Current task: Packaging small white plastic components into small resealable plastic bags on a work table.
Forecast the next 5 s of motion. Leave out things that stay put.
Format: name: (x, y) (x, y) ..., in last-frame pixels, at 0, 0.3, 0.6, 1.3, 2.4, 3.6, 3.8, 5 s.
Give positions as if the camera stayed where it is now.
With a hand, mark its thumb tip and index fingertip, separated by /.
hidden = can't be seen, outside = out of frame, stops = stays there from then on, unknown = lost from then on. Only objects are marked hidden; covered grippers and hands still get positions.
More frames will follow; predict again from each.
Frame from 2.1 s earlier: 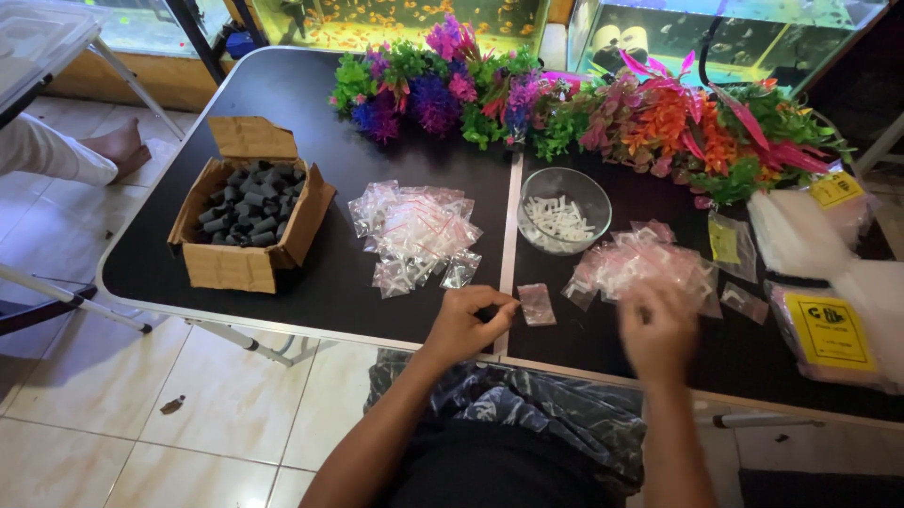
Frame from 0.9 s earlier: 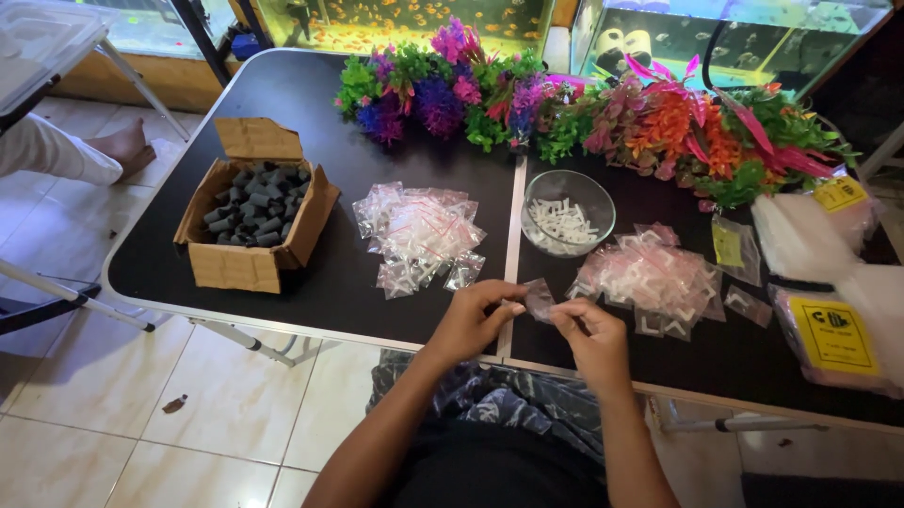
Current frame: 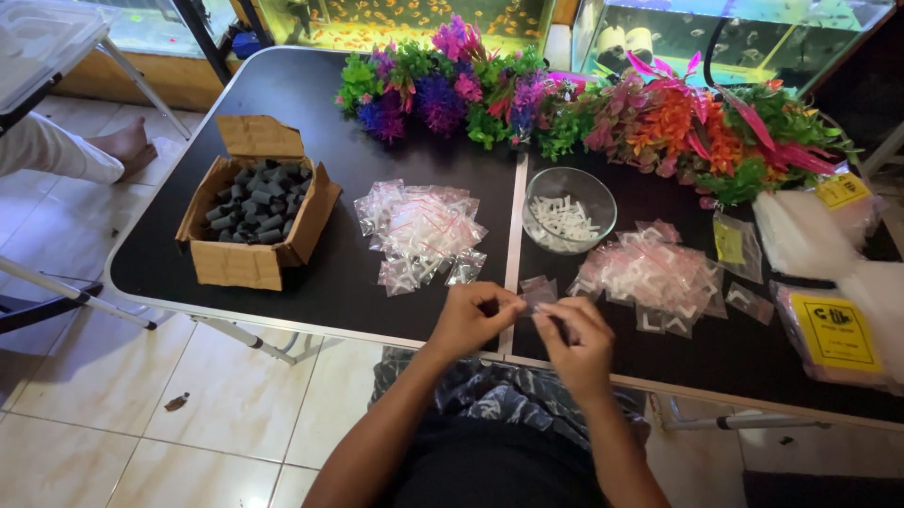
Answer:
left hand: (524, 311)/(526, 301) (528, 319)/(526, 314) (532, 319)/(529, 318) (535, 314)/(525, 319) (533, 323)/(537, 320) (533, 322)/(526, 318) (540, 331)/(539, 291) (533, 331)/(534, 305)

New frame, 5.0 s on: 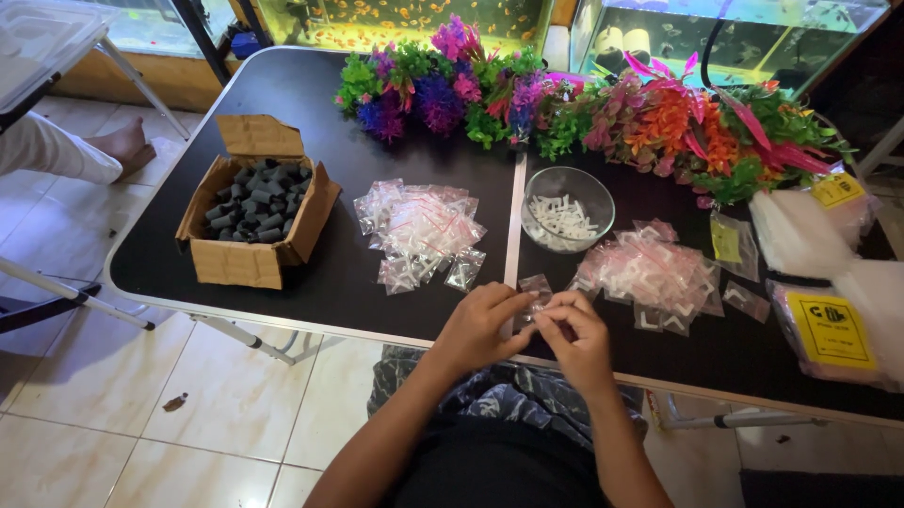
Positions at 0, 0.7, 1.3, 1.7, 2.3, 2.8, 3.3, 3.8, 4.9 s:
white plastic elbow connector: hidden hidden hidden hidden hidden hidden hidden (549, 224) (543, 263)
left hand: (533, 326)/(534, 300) (520, 296)/(522, 282) (536, 327)/(536, 288) (536, 329)/(535, 303) (530, 313)/(523, 285) stops
right hand: (537, 317)/(537, 320) (551, 302)/(549, 310) (536, 310)/(536, 315) (535, 317)/(534, 320) (596, 234)/(600, 225) (577, 225)/(570, 217) (569, 227)/(569, 216) (557, 230)/(551, 228) (561, 271)/(553, 276)

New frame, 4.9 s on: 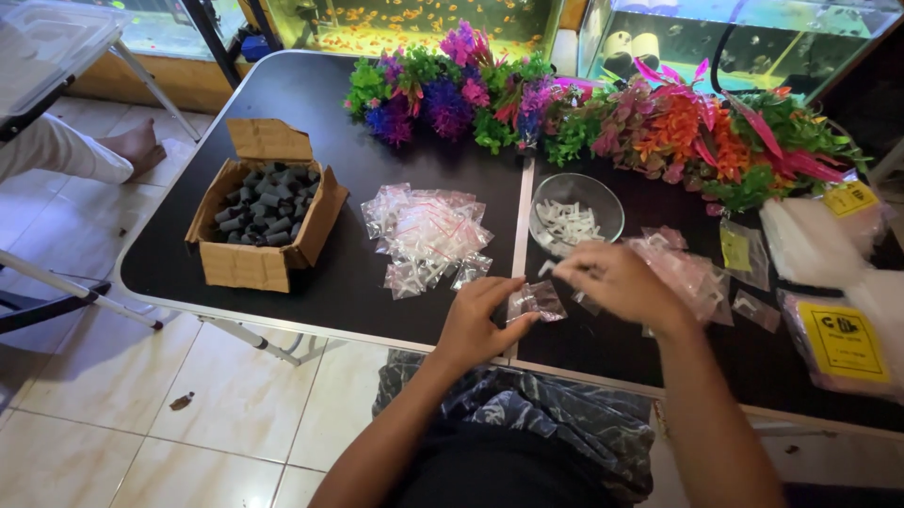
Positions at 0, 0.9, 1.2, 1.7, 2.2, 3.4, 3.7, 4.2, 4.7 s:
small clear resealable bag: (551, 301) (551, 301) (551, 301) (551, 301) (551, 301) (540, 289) (532, 294) (530, 295) (546, 282)
white plastic elbow connector: (547, 268) (525, 301) (526, 312) (526, 328) (534, 330) hidden hidden hidden hidden
left hand: (535, 317)/(526, 282) (538, 322)/(531, 290) (531, 333)/(532, 291) (526, 306)/(529, 295) (526, 308)/(529, 294) (524, 310)/(524, 290) (526, 306)/(524, 287) stops
right hand: (565, 276)/(557, 280) (533, 307)/(532, 301) (521, 321)/(520, 324) (531, 327)/(530, 325) (546, 323)/(544, 321) (536, 307)/(562, 291) (541, 314)/(543, 305) (540, 306)/(535, 304) (517, 316)/(533, 312)

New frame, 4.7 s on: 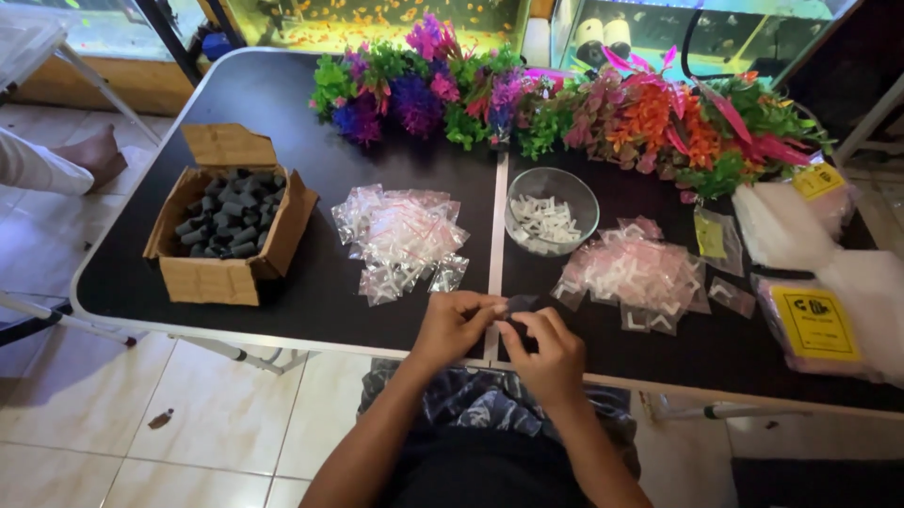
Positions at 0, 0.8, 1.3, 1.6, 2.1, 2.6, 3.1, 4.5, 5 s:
small clear resealable bag: (517, 303) (508, 292) (507, 302) (510, 294) (509, 296) (516, 317) (510, 325) (504, 312) (510, 312)
left hand: (502, 308)/(506, 301) (509, 310)/(513, 307) (511, 313)/(510, 311) (511, 305)/(517, 305) (515, 309)/(511, 313) (523, 342)/(526, 298) (522, 337)/(522, 312) (507, 324)/(515, 292) (506, 319)/(513, 284)
right hand: (497, 323)/(513, 318) (517, 304)/(511, 302) (506, 316)/(507, 305) (522, 304)/(513, 302) (522, 311)/(515, 300) (519, 316)/(509, 320) (520, 329)/(506, 326) (510, 319)/(508, 305) (514, 318)/(516, 293)

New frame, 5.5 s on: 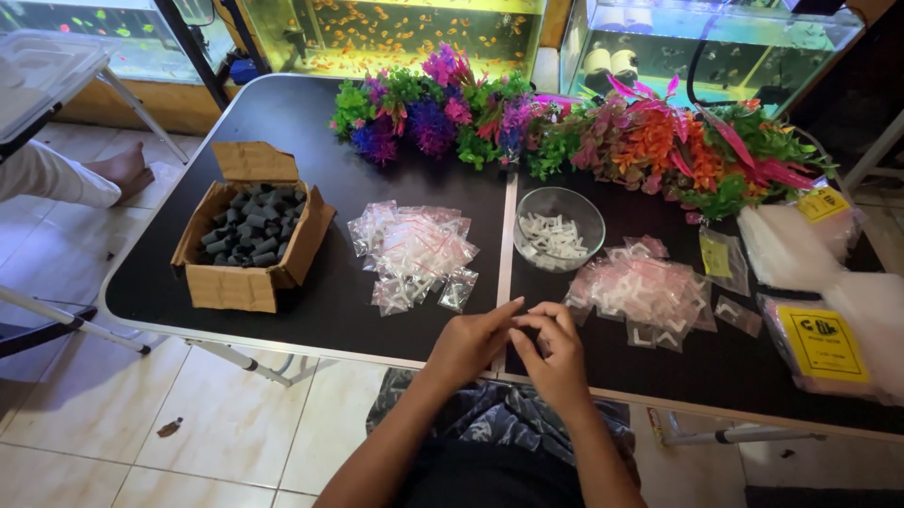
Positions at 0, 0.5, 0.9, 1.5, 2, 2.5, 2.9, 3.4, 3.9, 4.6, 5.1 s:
left hand: (505, 333)/(518, 303) (511, 340)/(522, 313) (519, 335)/(519, 329) (519, 334)/(520, 315) (518, 343)/(518, 314) (521, 334)/(521, 311) (526, 352)/(523, 308) (522, 332)/(519, 319) (513, 316)/(513, 316) (505, 310)/(507, 321) (507, 310)/(509, 321)
right hand: (512, 333)/(516, 325) (509, 340)/(515, 338) (515, 335)/(517, 335) (504, 349)/(512, 333) (511, 352)/(519, 344) (513, 349)/(521, 324) (518, 342)/(527, 319) (513, 344)/(529, 316) (531, 325)/(539, 308) (558, 246)/(547, 242) (552, 249)/(545, 244)

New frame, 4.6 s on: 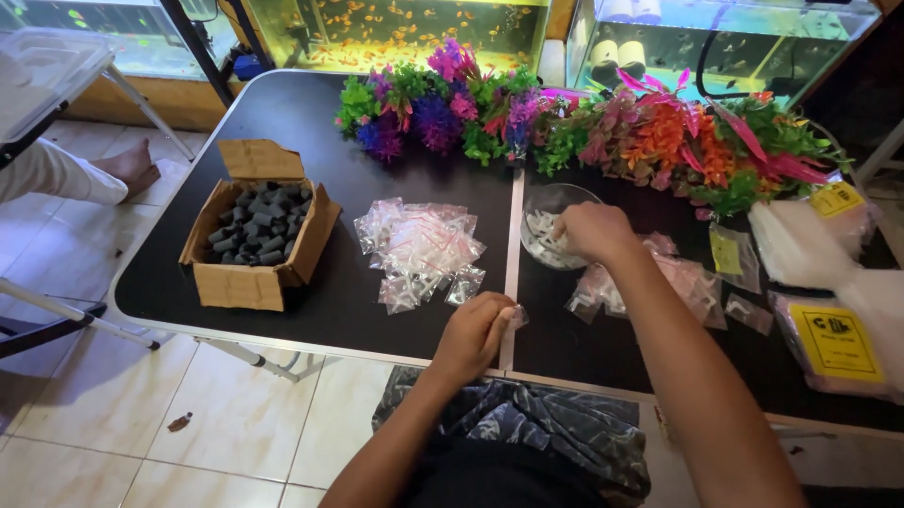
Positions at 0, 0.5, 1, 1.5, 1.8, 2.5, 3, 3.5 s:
white plastic elbow connector: hidden hidden (559, 223) (541, 284) (526, 311) (517, 319) hidden hidden
left hand: (513, 308)/(514, 320) (515, 308)/(516, 319) (516, 307)/(513, 320) (515, 305)/(512, 316) (515, 307)/(512, 314) (518, 310)/(515, 313) (507, 311)/(525, 303) (525, 340)/(533, 310)
right hand: (565, 242)/(554, 239) (560, 246)/(552, 241) (560, 229)/(554, 223) (549, 293)/(557, 289) (534, 316)/(536, 315) (525, 323)/(519, 322) (526, 322)/(526, 322) (527, 336)/(526, 312)

